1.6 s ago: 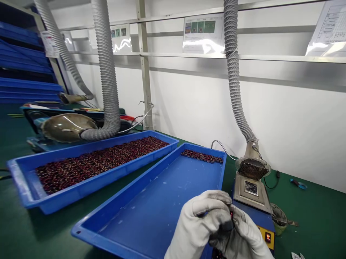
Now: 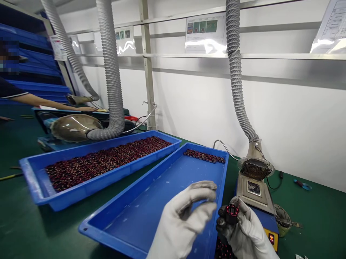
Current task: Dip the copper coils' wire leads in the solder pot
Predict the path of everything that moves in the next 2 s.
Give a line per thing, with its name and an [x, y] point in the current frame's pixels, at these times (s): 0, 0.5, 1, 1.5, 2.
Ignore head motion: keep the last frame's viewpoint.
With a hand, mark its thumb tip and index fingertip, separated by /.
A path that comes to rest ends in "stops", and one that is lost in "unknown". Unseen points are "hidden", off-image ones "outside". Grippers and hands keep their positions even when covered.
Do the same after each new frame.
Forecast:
copper-wound ring coil: [231, 214] [237, 215] [241, 218] [229, 224] [225, 223]
left hand: [215, 205]/[219, 197] [228, 211]/[227, 191] [229, 212]/[228, 192] [226, 210]/[228, 204] [221, 207]/[224, 197]
right hand: [238, 215]/[231, 206] [234, 218]/[241, 217] [239, 223]/[242, 225] [231, 225]/[232, 233] [228, 228]/[229, 233]

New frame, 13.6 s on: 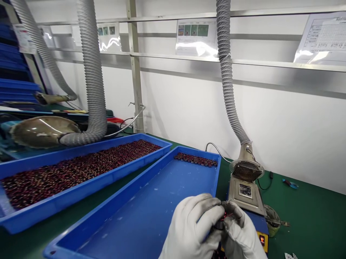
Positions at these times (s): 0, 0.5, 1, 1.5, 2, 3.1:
copper-wound ring coil: [225, 218] [219, 220] [218, 223] [218, 220] [222, 216] [218, 229]
left hand: [219, 226]/[223, 210] [210, 221]/[212, 204] [214, 226]/[218, 215] [216, 221]/[221, 217] [212, 230]/[218, 199] [205, 218]/[205, 216]
right hand: [224, 220]/[223, 207] [223, 220]/[218, 211] [217, 222]/[217, 211] [219, 220]/[218, 207] [230, 212]/[219, 209] [225, 229]/[215, 215]

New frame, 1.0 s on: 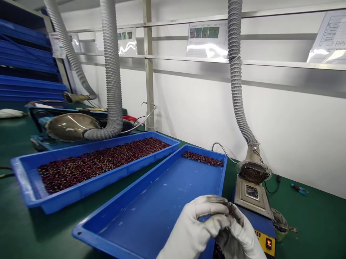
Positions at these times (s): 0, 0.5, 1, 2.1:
left hand: [224, 222]/[228, 212] [225, 217]/[231, 214] [221, 226]/[227, 197] [216, 213]/[216, 212]
right hand: [227, 218]/[225, 208] [228, 217]/[227, 204] [240, 211]/[228, 206] [235, 225]/[224, 211]

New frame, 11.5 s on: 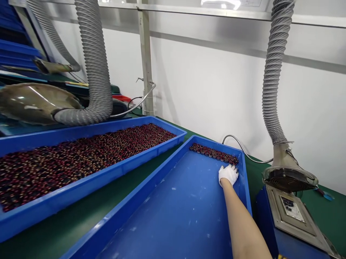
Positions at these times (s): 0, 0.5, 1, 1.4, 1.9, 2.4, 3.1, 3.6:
right hand: [225, 167]/[229, 164] [220, 166]/[224, 164] outside/[229, 245] unknown

